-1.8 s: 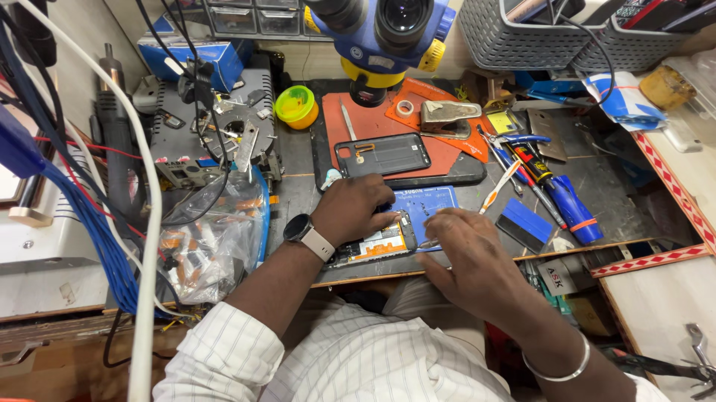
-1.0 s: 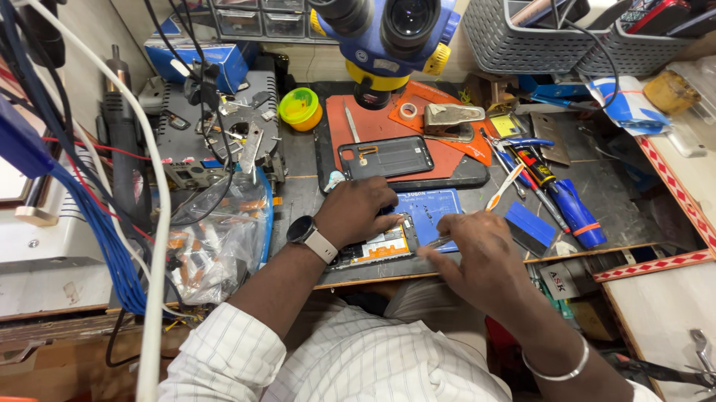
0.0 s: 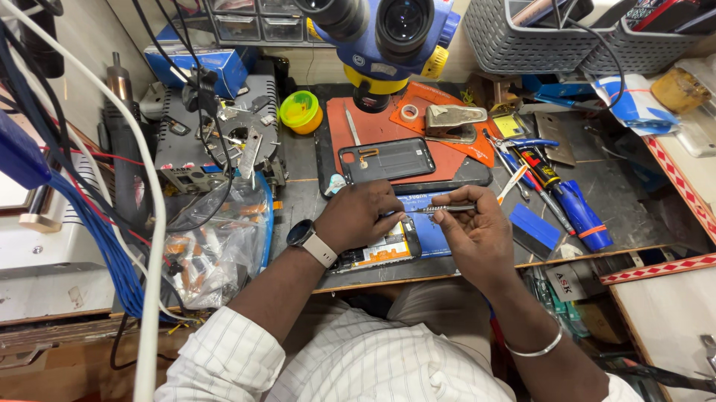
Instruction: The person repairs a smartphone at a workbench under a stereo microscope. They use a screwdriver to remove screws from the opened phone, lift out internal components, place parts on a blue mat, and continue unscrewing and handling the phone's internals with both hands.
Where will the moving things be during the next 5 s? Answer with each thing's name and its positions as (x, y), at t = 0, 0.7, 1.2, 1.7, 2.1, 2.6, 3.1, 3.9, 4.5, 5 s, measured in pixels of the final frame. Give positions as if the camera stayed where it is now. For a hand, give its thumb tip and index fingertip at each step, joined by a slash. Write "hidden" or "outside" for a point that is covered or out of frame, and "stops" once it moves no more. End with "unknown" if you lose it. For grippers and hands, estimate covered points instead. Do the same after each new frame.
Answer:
opened smartphone with orange battery: (375, 248) (359, 269) (336, 264) (339, 259) (347, 218) (349, 187) (350, 163) (338, 149) (357, 127) (367, 142)
silver precision screwdriver: (445, 209) (456, 245) (360, 243) (355, 238) (336, 185) (350, 146) hidden hidden (436, 92) (439, 106)
left hand: (402, 218)/(397, 214) (378, 222)/(373, 208) (315, 312)/(296, 229) (323, 300)/(302, 225) (337, 252)/(318, 177) (343, 215)/(328, 145) (334, 193)/(318, 123) (333, 171)/(321, 114) (338, 133)/(332, 78) (392, 106)/(397, 97)
right hand: (438, 215)/(451, 197) (448, 251)/(465, 226) (350, 252)/(360, 227) (340, 248)/(347, 227) (331, 200)/(342, 180) (347, 167)/(350, 137) (337, 133)/(353, 127) (329, 116)/(336, 103) (428, 96)/(435, 89) (436, 108)/(440, 102)

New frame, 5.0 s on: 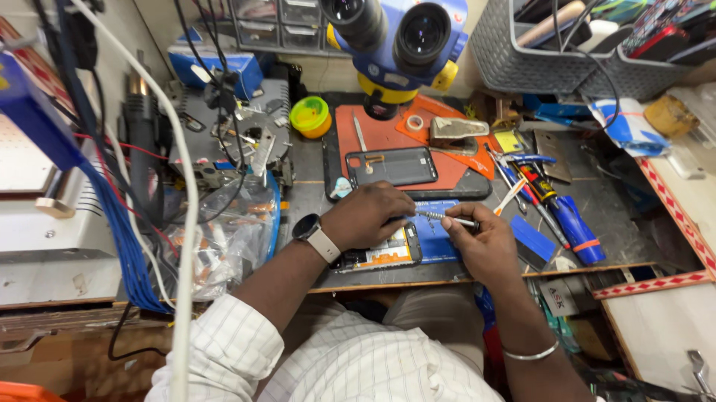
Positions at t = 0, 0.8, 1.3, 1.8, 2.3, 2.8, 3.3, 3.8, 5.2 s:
opened smartphone with orange battery: (379, 250) (366, 268) (313, 242) (295, 246) (301, 241) (292, 252) (327, 297) (306, 294) (323, 272)
silver precision screwdriver: (447, 219) (447, 242) (423, 259) (374, 292) (396, 249) (384, 266) (400, 303) (373, 328) (374, 303)
left hand: (404, 225)/(409, 216) (353, 300)/(354, 249) (323, 281)/(300, 234) (303, 260)/(298, 233) (304, 246)/(307, 217) (301, 254)/(314, 238) (319, 297)/(340, 277) (282, 284)/(321, 274) (306, 271)/(334, 252)
right hand: (445, 222)/(448, 214) (454, 249)/(455, 241) (422, 271)/(425, 255) (374, 297)/(370, 282) (405, 259)/(403, 247) (389, 276)/(392, 266) (404, 315)/(410, 306) (373, 334)/(378, 327) (381, 306)/(376, 299)

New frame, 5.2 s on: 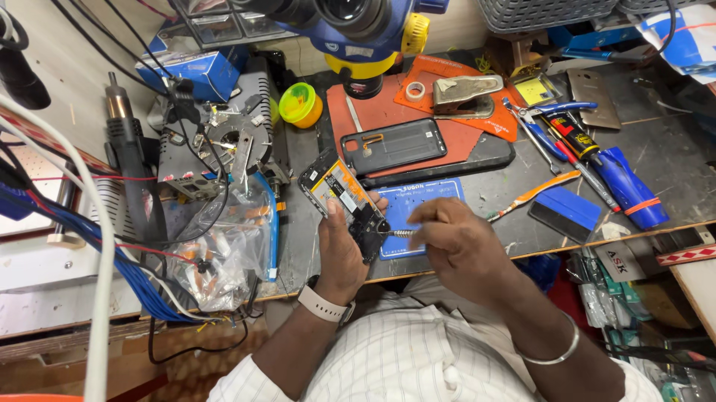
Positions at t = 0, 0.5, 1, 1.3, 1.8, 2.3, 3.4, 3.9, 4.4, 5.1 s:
opened smartphone with orange battery: (346, 208) (354, 202) (355, 198) (373, 203) (397, 200) (395, 203) (404, 198) (408, 196) (414, 198) (428, 197)
silver precision screwdriver: (407, 233) (416, 228) (452, 210) (461, 209) (473, 208) (467, 222) (469, 215) (475, 210) (492, 203) (492, 202)
left hand: (325, 204)/(358, 186) (338, 202)/(368, 182) (334, 203)/(366, 179) (349, 206)/(380, 176) (381, 189)/(414, 188) (367, 197)/(404, 183) (387, 202)/(411, 183) (389, 198)/(415, 181) (385, 192)/(423, 179) (399, 188)/(437, 182)
right hand: (416, 237)/(409, 229) (423, 232)/(418, 208) (452, 215)/(454, 208) (459, 209)/(465, 207) (471, 209)/(478, 208) (465, 225)/(473, 222) (465, 219)/(462, 199) (471, 220)/(473, 195) (495, 209)/(494, 200) (497, 208)/(499, 200)

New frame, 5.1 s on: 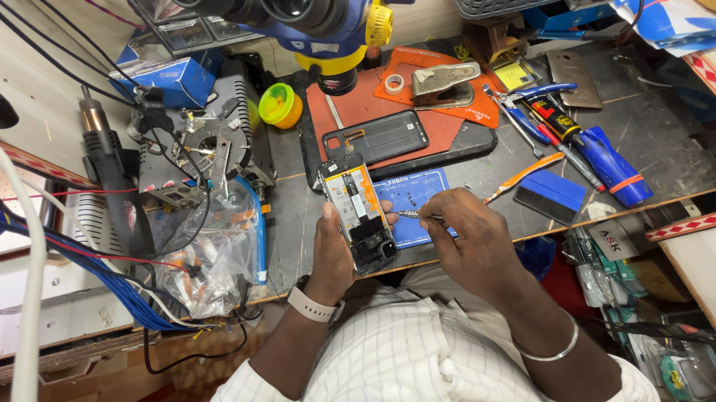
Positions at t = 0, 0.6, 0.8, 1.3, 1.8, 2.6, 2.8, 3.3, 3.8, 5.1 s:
opened smartphone with orange battery: (359, 212) (352, 209) (350, 210) (343, 206) (342, 208) (357, 210) (361, 211) (359, 209) (342, 206) (344, 206)
silver precision screwdriver: (420, 216) (424, 251) (418, 251) (405, 248) (402, 251) (426, 218) (425, 220) (405, 268) (393, 262) (429, 212)
left hand: (321, 206)/(372, 194) (316, 201)/(360, 185) (317, 200)/(364, 189) (311, 202)/(358, 190) (313, 204)/(358, 191) (325, 203)/(373, 192) (332, 201)/(380, 196) (327, 200)/(376, 193) (311, 206)/(356, 188) (311, 204)/(358, 186)
right hand: (426, 222)/(426, 214) (423, 253)/(429, 247) (418, 258)/(419, 250) (407, 261)/(403, 233) (401, 261)/(402, 236) (427, 223)/(428, 213) (425, 226)/(426, 217) (410, 277)/(409, 264) (398, 274)/(399, 257) (436, 220)/(430, 212)

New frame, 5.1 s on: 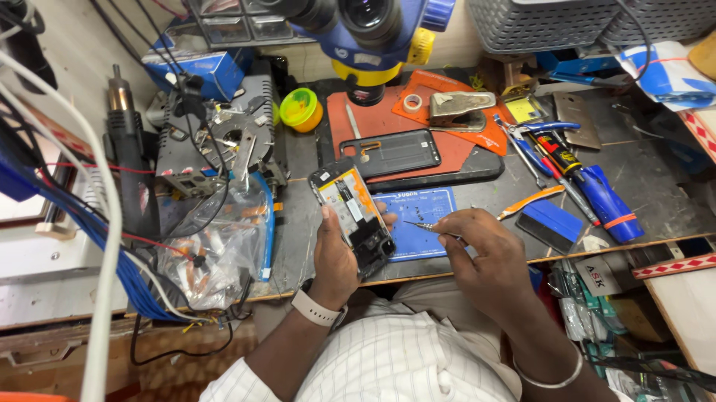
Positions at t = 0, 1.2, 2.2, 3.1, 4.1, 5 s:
opened smartphone with orange battery: (354, 217) (354, 216) (369, 219) (369, 217) (358, 217) (370, 223)
silver precision screwdriver: (437, 229) (428, 251) (434, 230) (406, 263) (386, 258) (436, 232)
left hand: (322, 211)/(368, 198) (325, 212)/(365, 195) (330, 211)/(382, 202) (328, 214)/(384, 205) (323, 224)/(374, 203) (326, 215)/(385, 200)
right hand: (443, 237)/(438, 229) (437, 260)/(437, 253) (437, 235)/(438, 229) (413, 270)/(415, 263) (402, 278)/(398, 255) (443, 240)/(444, 234)

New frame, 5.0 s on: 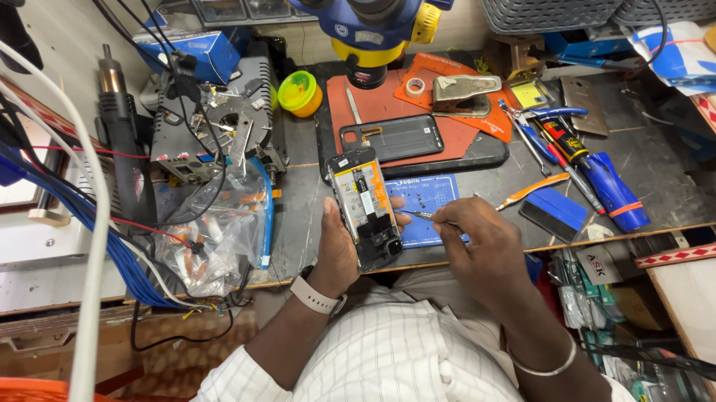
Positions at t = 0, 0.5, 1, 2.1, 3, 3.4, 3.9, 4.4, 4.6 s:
silver precision screwdriver: (433, 217) (449, 245) (443, 255) (429, 246) (441, 244) (441, 243) (438, 241) (457, 225) (435, 201)
right hand: (440, 225)/(440, 219) (447, 246)/(454, 243) (443, 256)/(450, 251) (432, 262)/(432, 234) (445, 248)/(452, 243) (444, 248)/(449, 241) (441, 245)/(445, 240) (447, 226)/(453, 216) (413, 220)/(413, 206)

